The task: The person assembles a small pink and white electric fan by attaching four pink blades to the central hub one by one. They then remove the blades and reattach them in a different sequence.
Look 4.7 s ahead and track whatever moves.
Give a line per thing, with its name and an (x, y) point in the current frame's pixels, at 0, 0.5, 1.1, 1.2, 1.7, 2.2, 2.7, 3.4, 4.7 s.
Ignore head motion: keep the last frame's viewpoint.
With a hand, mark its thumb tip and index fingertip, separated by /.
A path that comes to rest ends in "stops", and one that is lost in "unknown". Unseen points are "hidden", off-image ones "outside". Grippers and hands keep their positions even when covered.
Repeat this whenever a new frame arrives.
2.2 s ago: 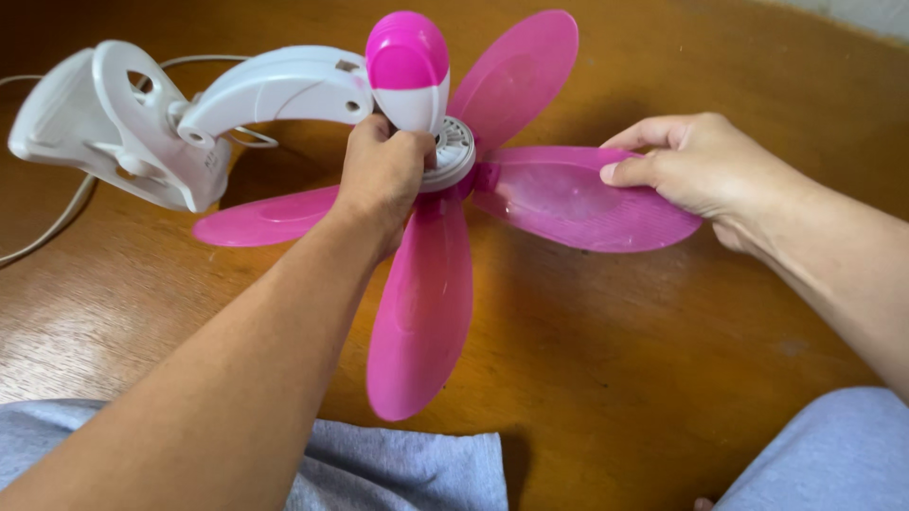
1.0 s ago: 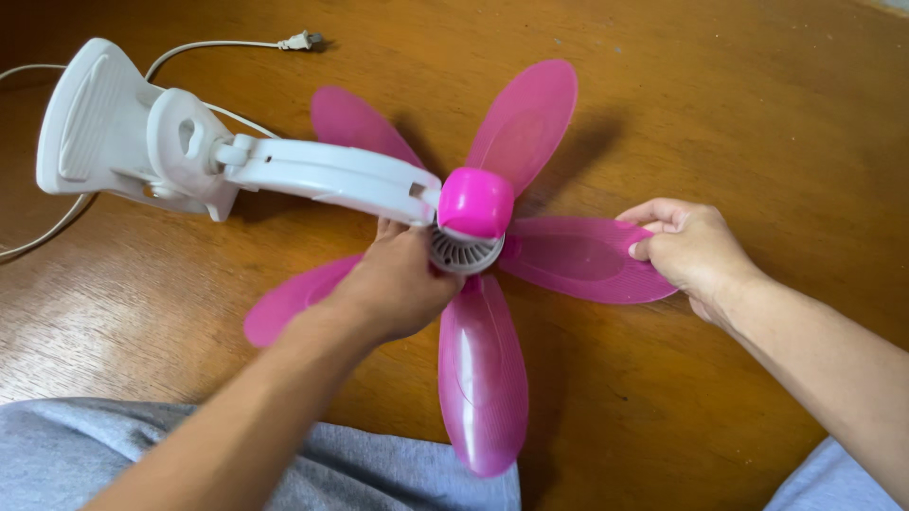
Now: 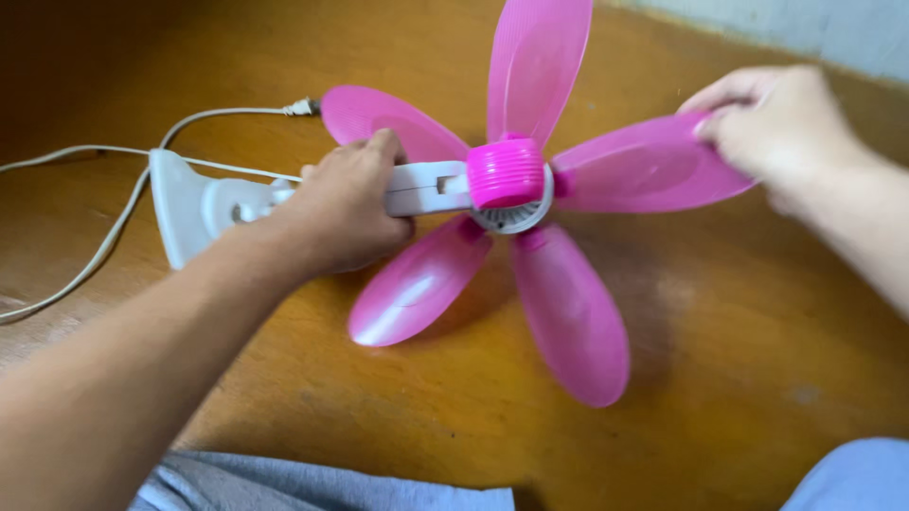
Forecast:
pink and white clip fan: (476, 192) (508, 139) (407, 129) (418, 135) (451, 153) (459, 140) (434, 136) (444, 134) (514, 131)
pink fan blade: (572, 315) (758, 192) (551, 151) (566, 153) (568, 152) (571, 151) (574, 150) (561, 169) (594, 250)
pink fan blade: (419, 284) (521, 249) (346, 208) (364, 205) (378, 215) (387, 205) (362, 184) (351, 206) (383, 199)
pink fan blade: (391, 125) (382, 86) (156, 71) (180, 93) (203, 76) (231, 74) (198, 69) (190, 34) outside
left hand: (399, 221)/(392, 173) (454, 229)/(422, 180) (449, 240)/(388, 226) (458, 243)/(400, 229) (475, 273)/(418, 241) (490, 269)/(439, 242) (462, 246)/(432, 210) (477, 251)/(438, 212) (537, 274)/(482, 223)
right hand: (702, 127)/(685, 117) outside outside/(605, 45) (542, 26)/(571, 75) (485, 107)/(478, 126) (438, 152)/(478, 125) outside (624, 52)/outside (488, 109)/(537, 117)

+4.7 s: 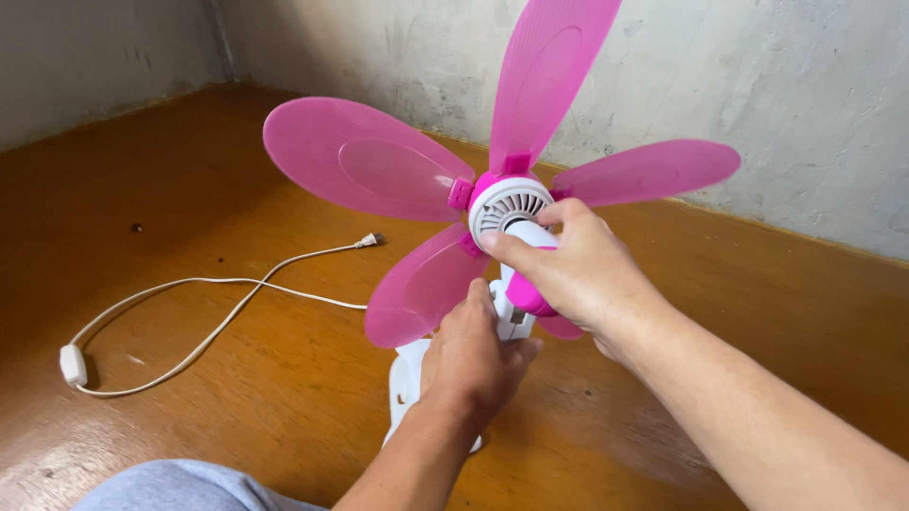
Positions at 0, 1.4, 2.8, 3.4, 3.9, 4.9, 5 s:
pink and white clip fan: (514, 248) (429, 242) (477, 300) (464, 318) stops
pink fan blade: (561, 326) (574, 332) (567, 432) (536, 427) stops
pink fan blade: (422, 288) (440, 356) (420, 409) (429, 402) stops
pink fan blade: (362, 159) (416, 272) (425, 314) (420, 322) stops
left hand: (533, 351)/(492, 312) (420, 278)/(406, 246) (447, 301)/(461, 265) (424, 280)/(437, 264) (345, 331)/(423, 341) (343, 240)/(378, 266) (359, 218)/(387, 245)
right hand: (491, 235)/(528, 239) (546, 297)/(545, 305) (558, 395)/(554, 392) (573, 427)/(570, 404) (639, 339)/(565, 365) (572, 433)/(581, 444) (569, 440)/(578, 450)

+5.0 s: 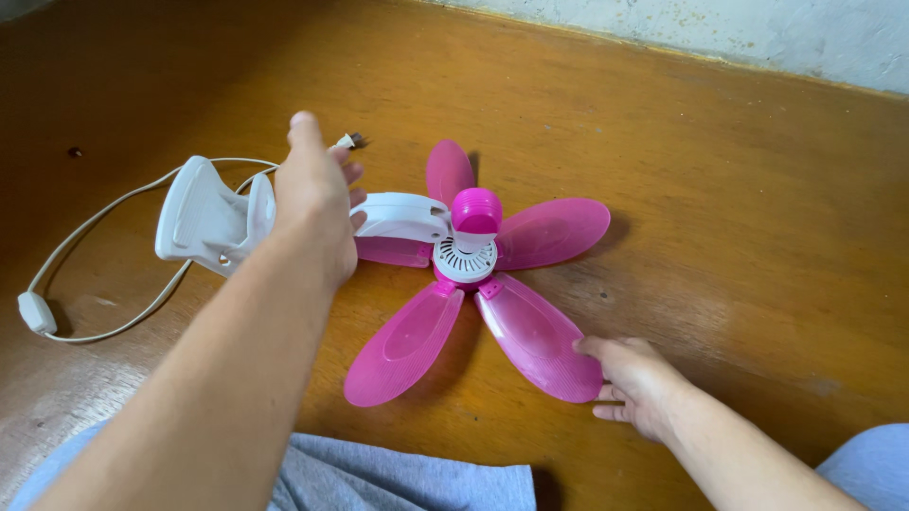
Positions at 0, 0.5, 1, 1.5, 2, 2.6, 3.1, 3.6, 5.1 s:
pink and white clip fan: (443, 230) (456, 219) (474, 215) (489, 211) (501, 214) (482, 133) (415, 216) (427, 237) (376, 229)
pink fan blade: (540, 339) (566, 317) (591, 284) (606, 289) (596, 311) (600, 273) (598, 288) (606, 332) (564, 297)
pink fan blade: (403, 345) (403, 345) (475, 335) (485, 340) (453, 332) (442, 249) (448, 316) (450, 362) (460, 349)
pink fan blade: (391, 251) (391, 251) (413, 252) (422, 251) (407, 188) (384, 91) (310, 223) hidden (365, 295)
left hand: (304, 124)/(349, 156) (346, 236)/(359, 201) (378, 255)/(370, 226) (384, 187)/(381, 199) (478, 240)/(475, 183) (425, 184)/(411, 132) (486, 165)/(458, 201) (441, 259)/(430, 225) (449, 261)/(388, 246)
right hand: (577, 344)/(586, 351) (625, 332)/(607, 324) (653, 270)/(645, 268) (655, 293)/(653, 289) (617, 315)/(626, 313) (577, 246)/(578, 244) (555, 257)/(550, 246) (547, 294)/(545, 286) (591, 264)/(569, 265)

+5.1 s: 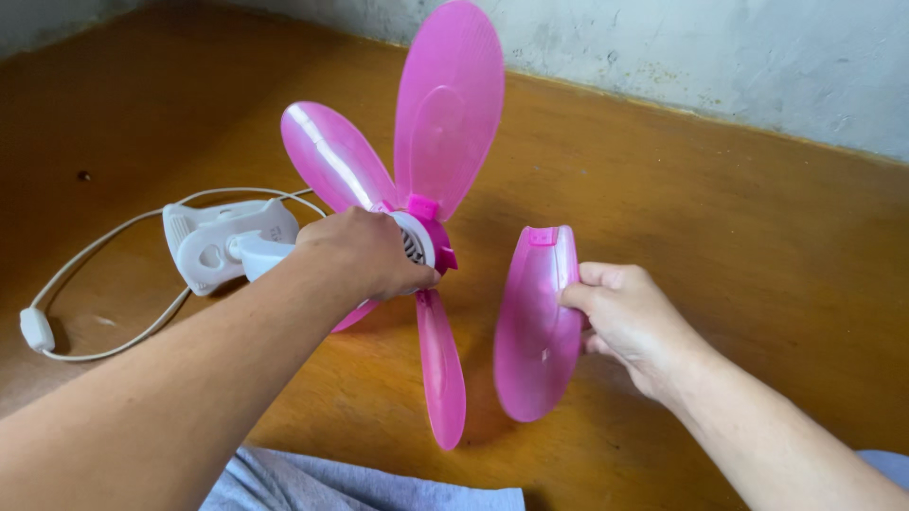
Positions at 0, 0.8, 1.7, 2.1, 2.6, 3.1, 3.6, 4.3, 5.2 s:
pink and white clip fan: (372, 253) (386, 267) (432, 278) (442, 264) (425, 274) (424, 269) (420, 256) (345, 250) (355, 222)
pink fan blade: (538, 324) (539, 352) stops
pink fan blade: (442, 369) (458, 362) (516, 402) (566, 401) (570, 409) (575, 400) (557, 396) (615, 326) (585, 257)
pink fan blade: (355, 314) hidden (387, 347) (412, 375) (411, 398) (414, 400) (409, 378) (359, 374) (400, 344)
left hand: (436, 286)/(381, 269) (447, 284)/(393, 254) (498, 287)/(457, 261) (445, 303)/(444, 237) (448, 321)/(445, 228) (469, 328)/(422, 263) (465, 304)/(425, 248) (385, 288)/(342, 254) (409, 255)/(344, 224)
right hand: (565, 297)/(546, 297) (552, 371)/(544, 354) (499, 326)/(488, 316) (520, 306)/(511, 306) (510, 306)/(504, 302) (510, 298)/(504, 298) (505, 290)/(500, 294) (559, 240)/(555, 262) (612, 294)/(608, 262)

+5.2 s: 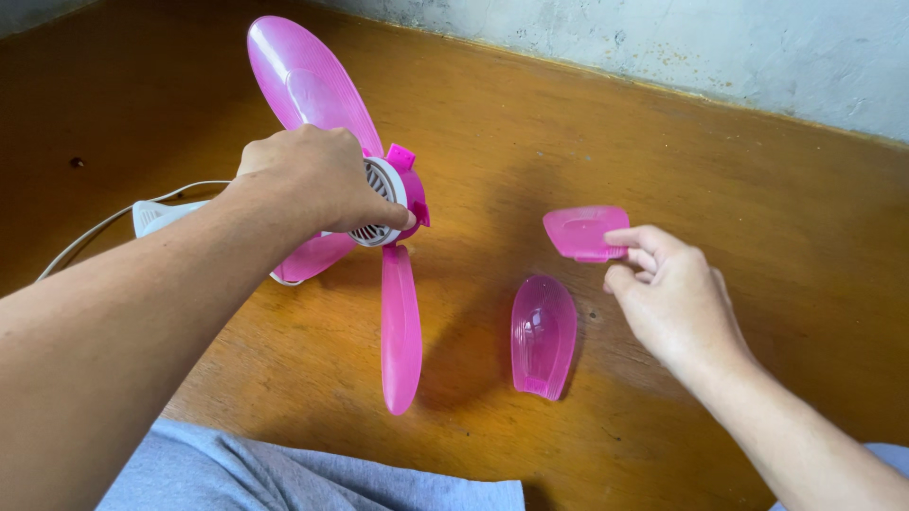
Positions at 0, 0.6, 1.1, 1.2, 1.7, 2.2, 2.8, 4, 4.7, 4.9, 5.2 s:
pink and white clip fan: (348, 206) (349, 211) (351, 213) (351, 214) (353, 213) (354, 213) (358, 215) (436, 229) (437, 248) (439, 250) (430, 258)
pink fan blade: (544, 336) (544, 336) (544, 336) (544, 336) (544, 336) (544, 336) (544, 310) (534, 312) stops
pink fan blade: (587, 234) (588, 308) (596, 326) (597, 328) (601, 340) (598, 331) (603, 322) (587, 339) stops
pink fan blade: (401, 329) (393, 333) (391, 337) (391, 337) (388, 336) (393, 332) (395, 335) (508, 354) (599, 321) (603, 317) (597, 300)
left hand: (404, 238)/(337, 208) (403, 242)/(340, 211) (404, 247)/(341, 216) (403, 247)/(342, 214) (405, 246)/(341, 212) (410, 248)/(346, 211) (414, 249)/(351, 208) (506, 174)/(483, 220) (475, 240)/(413, 231) (504, 264)/(450, 243) (466, 273)/(473, 182)
right hand: (615, 272)/(611, 239) (601, 355)/(601, 336) (597, 372)/(608, 369) (596, 375)/(610, 373) (594, 395)/(617, 374) (567, 388)/(569, 348) (523, 394)/(525, 340) (502, 291)/(495, 294) (547, 254)/(547, 260) (548, 252)/(540, 249) (542, 245)/(537, 245)

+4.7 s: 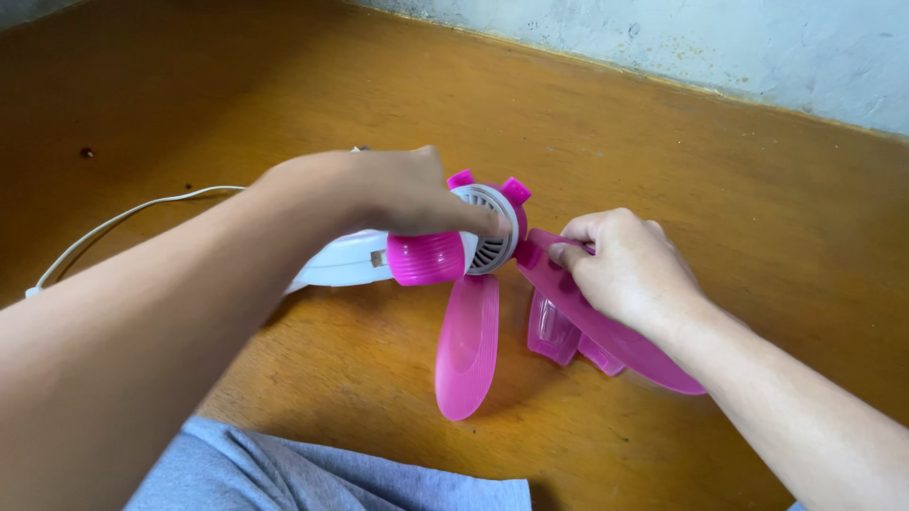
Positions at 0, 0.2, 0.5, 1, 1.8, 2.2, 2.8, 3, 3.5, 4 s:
pink and white clip fan: (447, 244) (449, 247) (440, 254) (430, 256) (315, 234) (382, 238) (388, 249) (390, 251) (386, 253) (384, 256)
pink fan blade: (611, 318) (614, 315) (609, 297) (603, 268) (676, 285) (616, 293) (625, 241) (630, 276) (645, 339) (645, 351)
left hand: (487, 236)/(422, 227) (516, 261)/(459, 239) (477, 270)/(482, 177) (476, 263)/(481, 184) (370, 226)/(363, 172) (431, 237)/(427, 176) (437, 242)/(428, 182) (439, 242)/(430, 184) (433, 243)/(424, 191) (433, 242)/(425, 194)
right hand: (558, 251)/(557, 257) (560, 248)/(551, 246) (555, 242)/(548, 242) (566, 257)/(561, 246) (627, 260)/(631, 249) (569, 265)/(574, 259) (643, 260)/(639, 249) (655, 293)/(642, 268) (650, 376)/(663, 343) (630, 397)/(661, 361)

